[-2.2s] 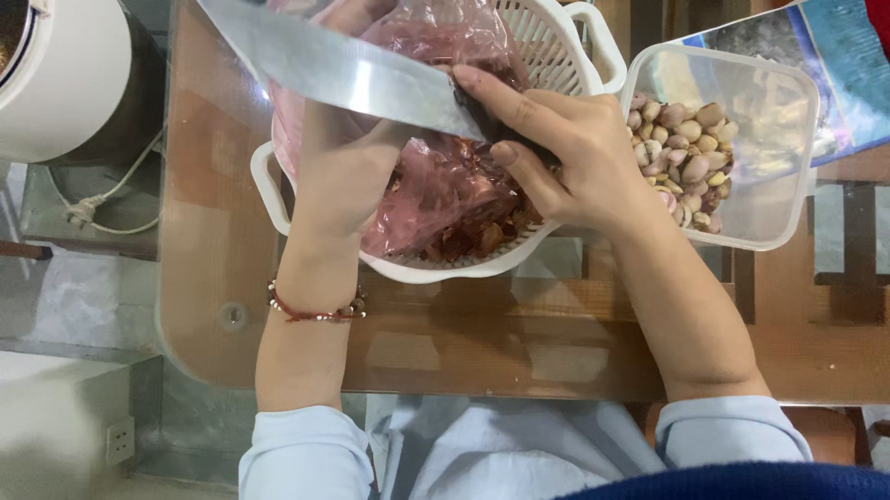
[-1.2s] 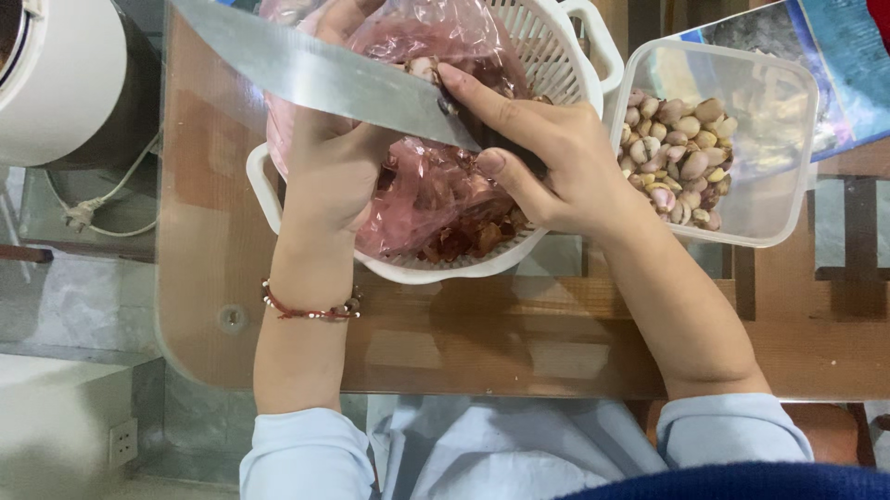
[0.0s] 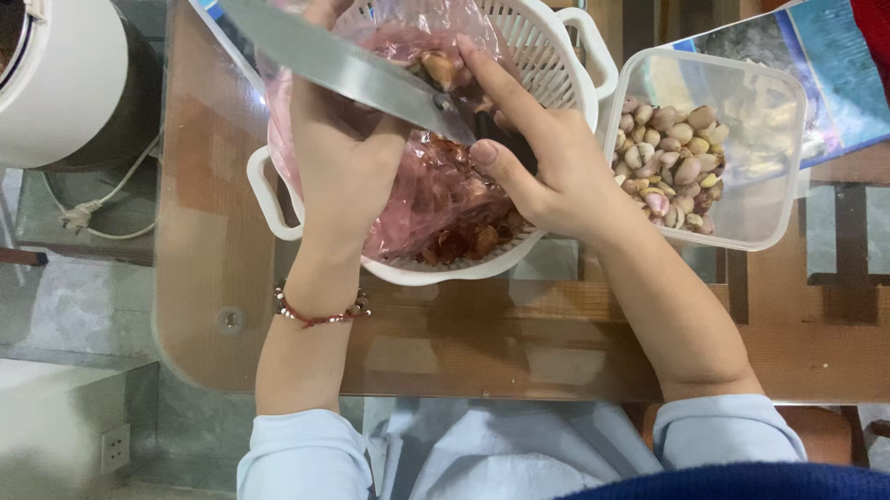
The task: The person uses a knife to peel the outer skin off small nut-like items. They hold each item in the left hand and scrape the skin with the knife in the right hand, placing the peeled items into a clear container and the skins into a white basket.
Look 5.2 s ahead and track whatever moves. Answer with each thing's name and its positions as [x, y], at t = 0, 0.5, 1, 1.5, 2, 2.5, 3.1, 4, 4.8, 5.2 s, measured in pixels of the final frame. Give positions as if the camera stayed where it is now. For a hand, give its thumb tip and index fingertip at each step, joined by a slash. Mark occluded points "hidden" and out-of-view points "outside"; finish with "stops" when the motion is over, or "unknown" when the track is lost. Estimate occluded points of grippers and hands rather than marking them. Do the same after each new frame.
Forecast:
large kitchen knife with black handle: [403, 92] [412, 84] [485, 44] [402, 109] [405, 93] [402, 97] [477, 47] [431, 73] [475, 53] [422, 82]
small round shallot: [438, 68] [437, 63] [438, 75] [441, 75] [440, 65] [435, 65] [439, 73] [440, 87] [436, 72] [440, 72]
left hand: [422, 98]/[352, 2] [420, 94]/[369, 23] [421, 90]/outside [430, 115]/[398, 57] [414, 105]/[369, 28] [424, 111]/[338, 11] [417, 92]/outside [448, 103]/outside [423, 88]/outside [430, 101]/outside
right hand: [473, 148]/[480, 53] [485, 144]/[476, 65] [519, 100]/[536, 7] [485, 160]/[465, 65] [483, 146]/[473, 69] [480, 154]/[470, 73] [522, 103]/[518, 17] [507, 141]/[473, 80] [513, 97]/[482, 67] [494, 148]/[480, 43]

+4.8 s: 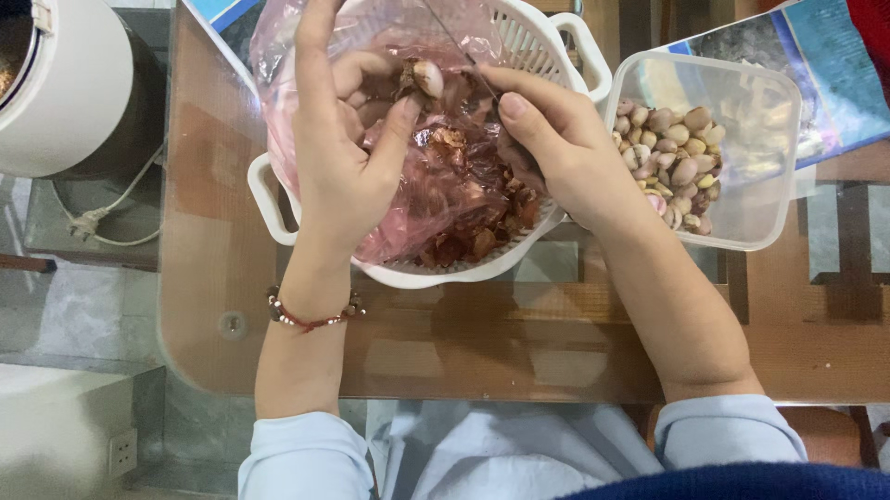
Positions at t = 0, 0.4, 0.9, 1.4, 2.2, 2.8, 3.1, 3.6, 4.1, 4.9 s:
large kitchen knife with black handle: [466, 58] [412, 89] [384, 113] [398, 103] [407, 90] [495, 59] [489, 59] [485, 64] [473, 65] [385, 115]
small round shallot: [426, 78] [431, 78] [432, 82] [431, 81] [440, 85] [456, 58] [453, 60] [449, 66] [437, 71] [423, 74]
left hand: [414, 94]/outside [421, 107]/[350, 9] [414, 112]/[358, 27] [426, 106]/[345, 5] [411, 130]/[367, 6] [397, 96]/[415, 53] [435, 95]/[429, 51] [445, 95]/[418, 49] [427, 87]/[382, 35] [388, 101]/[388, 67]
right hand: [503, 100]/[473, 72] [484, 151]/[468, 49] [475, 164]/[459, 76] [475, 152]/[457, 75] [491, 142]/[467, 75] [533, 90]/[494, 110] [528, 90]/[490, 107] [521, 93]/[468, 96] [514, 106]/[465, 63] [479, 165]/[462, 70]

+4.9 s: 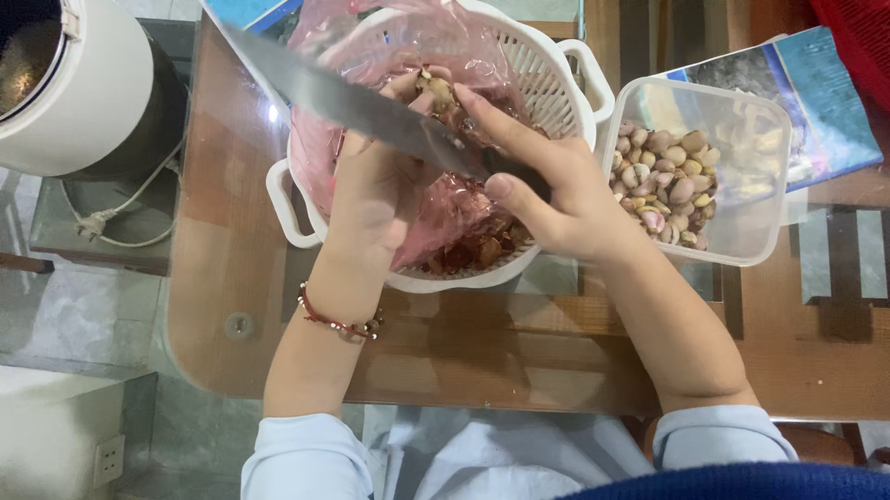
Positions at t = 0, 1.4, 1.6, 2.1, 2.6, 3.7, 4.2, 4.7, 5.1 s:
large kitchen knife with black handle: [406, 132] [408, 134] [411, 139] [417, 114] [495, 92] [557, 22] outside [563, 27] [450, 116]
small round shallot: [438, 94] [458, 118] [457, 124] [457, 114] [453, 115] [470, 121] [572, 118] hidden hidden
small slender shallot clove: hidden hidden hidden hidden hidden hidden hidden [517, 114] [495, 114]
left hand: [404, 118]/[405, 86] [427, 144]/[448, 112] [434, 150]/[388, 42] [426, 121]/[345, 48] [447, 115]/[347, 43] [463, 118]/[453, 57] [596, 84]/[574, 47] [516, 125]/[459, 25] [477, 145]/[416, 27]
right hand: [492, 181]/[480, 93] [496, 181]/[479, 92] [491, 177]/[468, 103] [484, 169]/[480, 108] [531, 120]/[485, 119] [594, 79]/outside [790, 35]/outside [610, 114]/[613, 2] [535, 176]/[515, 84]

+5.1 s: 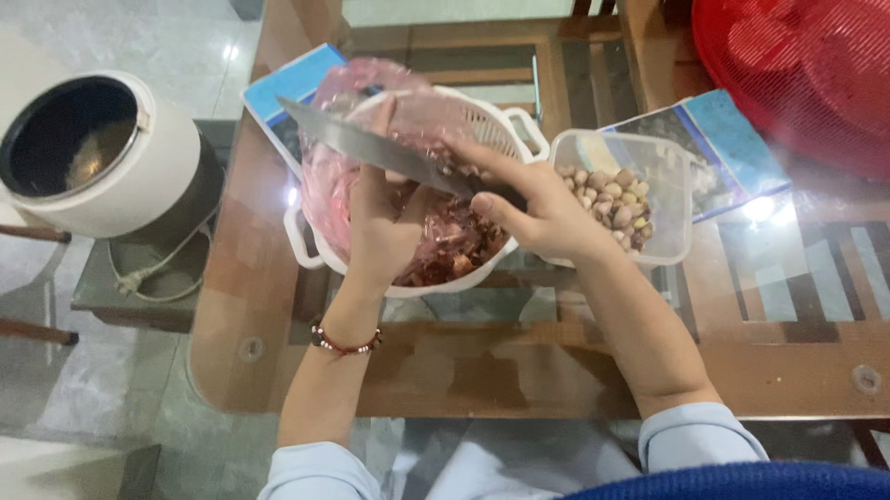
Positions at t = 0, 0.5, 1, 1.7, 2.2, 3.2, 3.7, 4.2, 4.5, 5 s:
large kitchen knife with black handle: [410, 164] [401, 175] [391, 209] [391, 208] [389, 173] [384, 215] [377, 210] [387, 182] [408, 156] [419, 140]
small slender shallot clove: [449, 166] [431, 168] [416, 180] [419, 179] [416, 175] [417, 185] [413, 182] [410, 188] [410, 178] [419, 154]
left hand: [437, 188]/[387, 109] [418, 164]/[408, 126] [415, 163]/[388, 103] [418, 162]/[395, 93] [408, 158]/[379, 96] [417, 164]/[396, 95] [416, 156]/[389, 87] [411, 163]/[377, 96] [405, 150]/[365, 86] [410, 166]/[353, 89]
right hand: [474, 204]/[453, 142] [461, 211]/[436, 160] [454, 227]/[424, 179] [448, 225]/[423, 184] [458, 208]/[433, 174] [444, 226]/[421, 182] [446, 220]/[415, 183] [454, 206]/[422, 188] [463, 190]/[427, 174] [463, 180]/[438, 153]

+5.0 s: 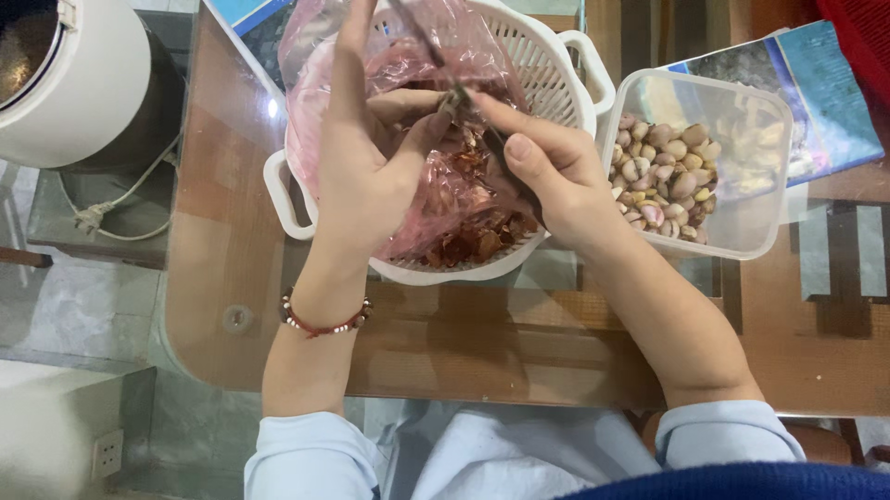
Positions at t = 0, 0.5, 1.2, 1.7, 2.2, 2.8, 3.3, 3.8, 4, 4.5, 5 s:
large kitchen knife with black handle: [453, 83] [490, 83] [444, 87] [484, 89] [437, 91] [461, 88] [510, 81] [476, 69] [454, 57] [541, 40] [654, 18]
small slender shallot clove: [452, 104] [447, 104] [453, 96] [457, 90] [456, 94] [451, 92] [421, 84] [398, 116] [374, 143] hidden hidden
pink plastic bag of shallots: [417, 146] [417, 146] [417, 146] [417, 146] [417, 146] [417, 146] [417, 146] [417, 146] [417, 146] [417, 146] [468, 138]
left hand: [438, 120]/[362, 0] [436, 113]/outside [445, 119]/[360, 28] [441, 113]/[363, 12] [436, 108]/[379, 36] [431, 108]/[380, 33] [421, 90]/[360, 12] [397, 127]/[346, 51] [379, 154]/[315, 79] [642, 146]/[642, 43] [431, 196]/[418, 129]
right hand: [512, 145]/[476, 101] [524, 114]/[488, 81] [487, 150]/[467, 91] [522, 126]/[481, 90] [479, 150]/[475, 93] [508, 144]/[476, 96] [534, 109]/[510, 64] [507, 116]/[486, 89] [489, 108]/[480, 59] outside [675, 70]/outside

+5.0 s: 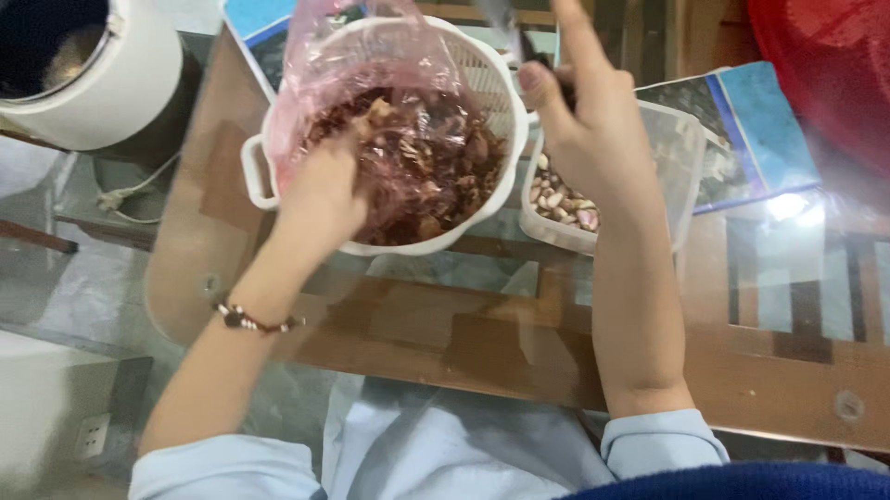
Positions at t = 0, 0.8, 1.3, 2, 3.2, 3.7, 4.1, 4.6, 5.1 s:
large kitchen knife with black handle: [506, 31] [468, 144] [452, 110] [489, 58] [420, 130] [430, 166] [402, 216] [391, 238] [416, 180]
pink plastic bag of shallots: [369, 118] [354, 124] [363, 130] [333, 114] [361, 141] [348, 140] [369, 139] [368, 163] [372, 156]
left hand: [368, 181]/[359, 123] [357, 141]/[361, 110] [433, 233]/[454, 212] [400, 160]/[399, 132] [392, 215]/[402, 210] [357, 173]/[363, 166] [373, 170]/[373, 117] [382, 172]/[399, 101] [357, 111]/[342, 47]
right hand: [527, 71]/outside [500, 162]/[484, 141] [478, 139]/[483, 88] [488, 85]/[497, 17] [441, 158]/[443, 80] [470, 184]/[450, 163] [450, 242]/[424, 209] [433, 258]/[410, 231] [449, 205]/[444, 183]

